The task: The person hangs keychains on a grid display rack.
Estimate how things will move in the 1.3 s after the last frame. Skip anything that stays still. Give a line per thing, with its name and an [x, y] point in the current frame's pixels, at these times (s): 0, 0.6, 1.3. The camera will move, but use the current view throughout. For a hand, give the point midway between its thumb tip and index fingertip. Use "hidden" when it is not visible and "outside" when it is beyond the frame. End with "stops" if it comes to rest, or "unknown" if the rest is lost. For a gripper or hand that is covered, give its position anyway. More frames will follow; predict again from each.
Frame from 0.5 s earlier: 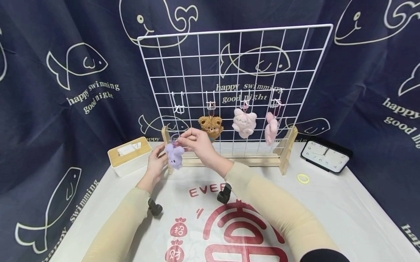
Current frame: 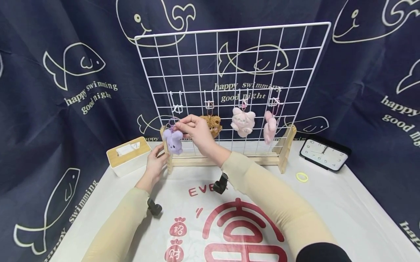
purple plush keychain: [173, 140] [173, 133] [172, 130]
right hand: [181, 124] [180, 117] [178, 115]

